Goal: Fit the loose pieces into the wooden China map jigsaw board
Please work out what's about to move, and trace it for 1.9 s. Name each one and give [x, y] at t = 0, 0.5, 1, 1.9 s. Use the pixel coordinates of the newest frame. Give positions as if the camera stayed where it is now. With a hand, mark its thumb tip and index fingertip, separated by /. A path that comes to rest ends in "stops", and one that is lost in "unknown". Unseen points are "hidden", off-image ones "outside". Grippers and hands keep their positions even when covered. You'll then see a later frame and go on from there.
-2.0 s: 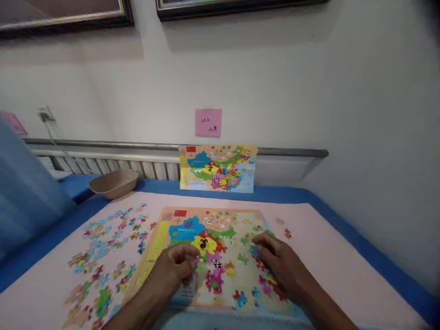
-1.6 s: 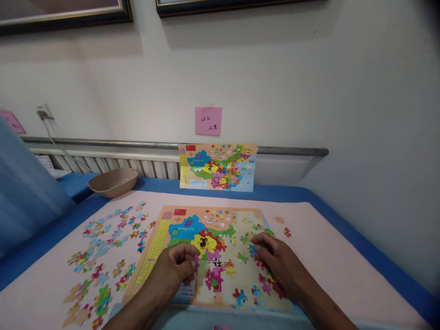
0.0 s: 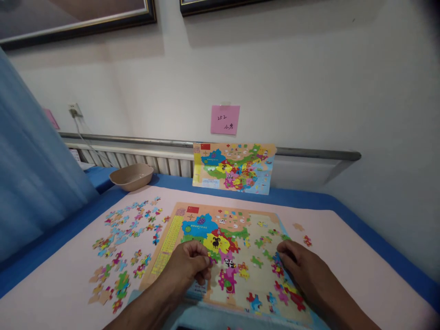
magenta and green jigsaw piece: [212, 262] [224, 273] [229, 277] [227, 274]
left hand: [210, 260]/[206, 259] [222, 272]/[216, 272] [229, 281]/[224, 284] [223, 273]/[220, 280]
right hand: [279, 250]/[279, 257] [229, 276]/[226, 275] [233, 272]/[232, 278] [234, 280]/[226, 270]

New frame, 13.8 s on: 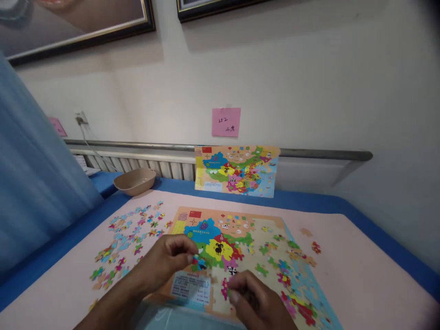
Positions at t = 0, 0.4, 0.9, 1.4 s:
blue jigsaw piece: [200, 261] [222, 276] [236, 266] [235, 263]
left hand: [193, 260]/[193, 257] [219, 266]/[222, 266] [230, 264]/[234, 259] [229, 264]/[235, 257]

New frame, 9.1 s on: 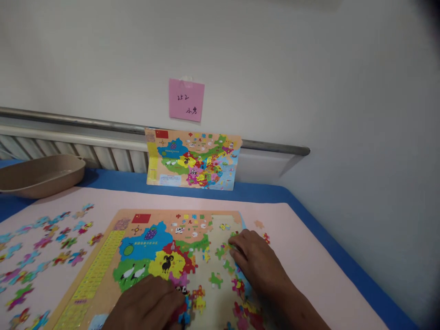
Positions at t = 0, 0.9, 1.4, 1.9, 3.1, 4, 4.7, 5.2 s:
blue jigsaw piece: [186, 313] [183, 312] [182, 312] hidden [181, 300] stops
right hand: [233, 248]/[229, 250] [233, 246]/[230, 250] [235, 245]/[233, 250] [239, 237]/[236, 241] [234, 264]/[233, 267] [227, 254]/[226, 259] [238, 249]/[239, 256] [244, 263]/[245, 266]

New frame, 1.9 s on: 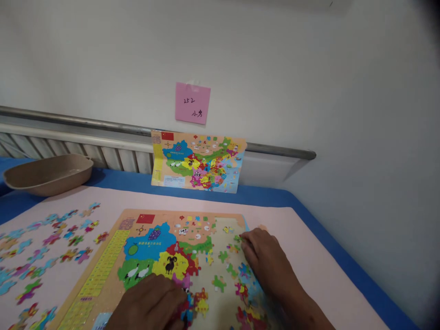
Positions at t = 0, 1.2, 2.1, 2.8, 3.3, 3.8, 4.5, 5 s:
right hand: [244, 241]/[241, 245] [238, 268]/[237, 271] [231, 258]/[230, 262] [242, 253]/[244, 260] [249, 267]/[249, 270] [234, 285]/[231, 283] [229, 290]/[226, 286] [224, 284]/[225, 283]

